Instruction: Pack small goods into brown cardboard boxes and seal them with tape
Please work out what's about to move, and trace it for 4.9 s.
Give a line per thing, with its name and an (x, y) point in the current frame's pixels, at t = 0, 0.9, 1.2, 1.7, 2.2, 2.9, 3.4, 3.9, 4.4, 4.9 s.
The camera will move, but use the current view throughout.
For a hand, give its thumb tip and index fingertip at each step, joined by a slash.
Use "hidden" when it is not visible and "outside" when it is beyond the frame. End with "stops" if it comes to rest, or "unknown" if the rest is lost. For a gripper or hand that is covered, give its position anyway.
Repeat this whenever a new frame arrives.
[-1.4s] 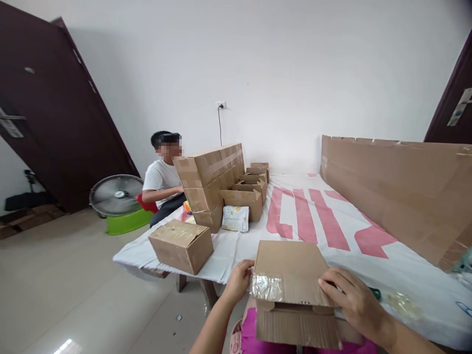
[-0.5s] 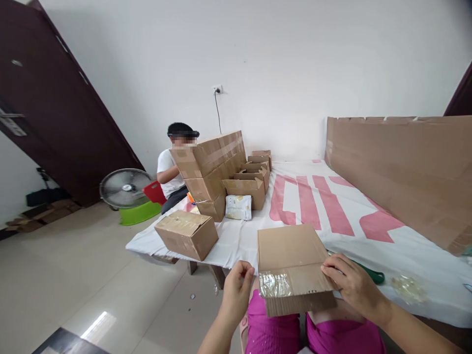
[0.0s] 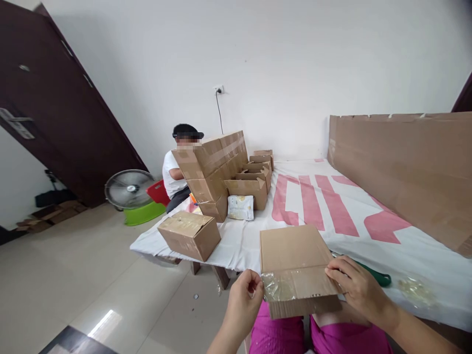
brown cardboard box with notched flaps: (296, 270) (301, 263) (301, 264) (303, 265) (303, 264) (306, 263) (310, 266) (304, 262) (305, 264) (298, 265)
strip of clear tape: (277, 287) (261, 295) (258, 296) (267, 298) (283, 295) (304, 297) (330, 297) (308, 278) (318, 286) (412, 270)
left hand: (261, 284)/(259, 290) (264, 285)/(264, 295) (259, 273)/(259, 285) (275, 274)/(263, 285) (276, 282)/(261, 280) (281, 279)/(266, 285) (288, 280)/(273, 286) (276, 275)/(266, 281) (282, 280)/(267, 289) (257, 270)/(252, 265)
right hand: (347, 278)/(326, 277) (275, 284)/(265, 283) (270, 285)/(269, 292) (281, 291)/(279, 303) (288, 296)/(286, 305) (313, 297)/(310, 308) (339, 302)/(338, 316) (301, 301)/(288, 293) (322, 294)/(316, 304) (406, 267)/(404, 263)

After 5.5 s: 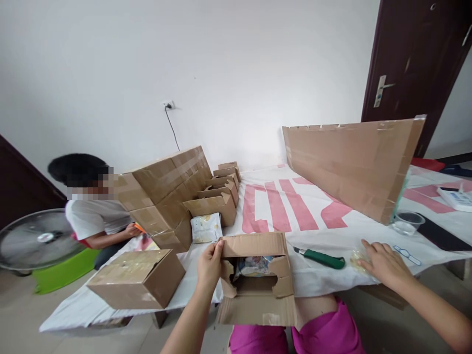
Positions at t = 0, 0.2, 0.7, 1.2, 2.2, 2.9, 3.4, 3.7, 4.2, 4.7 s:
brown cardboard box with notched flaps: (257, 277) (254, 251) (249, 250) (250, 252) (249, 251) (248, 254) (253, 256) (253, 262) (212, 247) (213, 248)
colorful snack packet: (254, 265) hidden hidden hidden hidden (250, 253) (248, 260) (243, 236) (284, 228) (289, 267)
left hand: (222, 239)/(224, 253) (221, 225)/(220, 238) (206, 245)/(206, 243) (222, 252)/(220, 242) (221, 257)/(220, 246) (232, 276)/(232, 269) (234, 283)/(238, 287) (227, 280)/(229, 282) (198, 276)/(197, 268) (250, 291)/(251, 284)
right hand: (362, 256)/(362, 242) (361, 252)/(356, 248) (356, 248)/(354, 248) (299, 253)/(295, 256) (257, 258)/(243, 255) (258, 229)/(253, 226) (257, 260)/(252, 259) (247, 224)/(250, 229) (294, 223)/(294, 229) (311, 261)/(309, 253)

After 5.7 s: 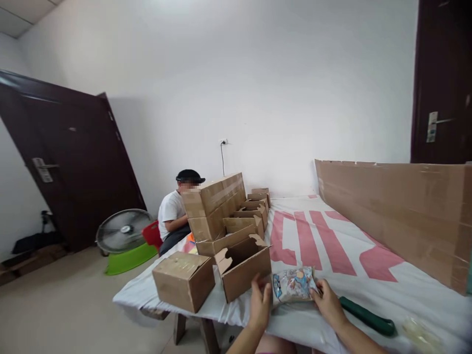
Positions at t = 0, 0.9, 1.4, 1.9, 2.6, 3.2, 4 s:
brown cardboard box with notched flaps: (244, 265) (242, 244) (246, 235) stops
taped brown box with yellow contents: (184, 281) (184, 281) (184, 281) (184, 281) (187, 276) (233, 289) (286, 294)
colorful snack packet: (294, 285) (289, 286) (289, 285) (289, 288) (244, 257) stops
green utility knife: (365, 316) (365, 316) (365, 316) (365, 316) (365, 316) (365, 316) (357, 308)
left hand: (265, 283)/(259, 273) (247, 255)/(238, 252) (255, 253)/(252, 248) (271, 287)/(277, 270) (205, 276)/(198, 265) (250, 296)/(241, 281) (258, 279)/(253, 275)
right hand: (312, 286)/(316, 287) (308, 289)/(313, 292) (308, 289)/(313, 293) (311, 284)/(312, 297) (309, 290)/(313, 299) (299, 299)/(298, 296) (348, 307)/(344, 296)

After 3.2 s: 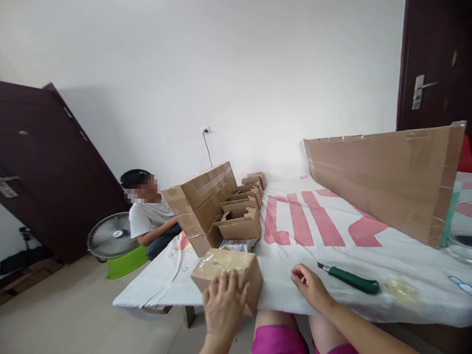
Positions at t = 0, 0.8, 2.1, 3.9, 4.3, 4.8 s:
taped brown box with yellow contents: (227, 278) (280, 275) (305, 284) stops
green utility knife: (351, 279) (347, 276) (296, 255) hidden (358, 280) (358, 280)
left hand: (245, 281)/(235, 269) (250, 265)/(246, 261) (268, 262)/(269, 264) (269, 264)/(268, 257) (264, 264)/(262, 259) (274, 287)/(274, 279)
right hand: (292, 277)/(292, 274) (339, 276)/(335, 267) (301, 254)/(294, 259) unknown

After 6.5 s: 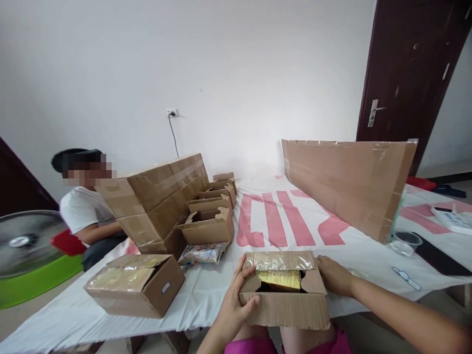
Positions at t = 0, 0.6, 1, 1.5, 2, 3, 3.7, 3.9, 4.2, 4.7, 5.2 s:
green utility knife: (322, 274) (310, 260) (307, 258) (303, 255) (294, 259) (311, 259) (311, 260) (308, 258) (300, 254) (283, 261) (280, 246)

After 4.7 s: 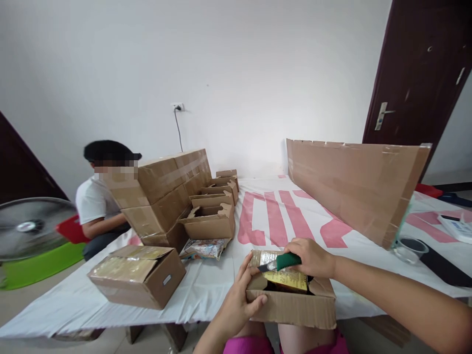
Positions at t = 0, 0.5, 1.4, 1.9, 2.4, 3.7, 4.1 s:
green utility knife: (285, 261) (282, 245) (278, 224) (292, 226) (279, 235) (374, 283) (335, 257)
right hand: (290, 269)/(283, 257) (286, 252)/(281, 243) (281, 233)/(281, 226) (286, 240)/(289, 236) (274, 243)/(281, 245) (381, 293)/(359, 277) (338, 261)/(325, 247)

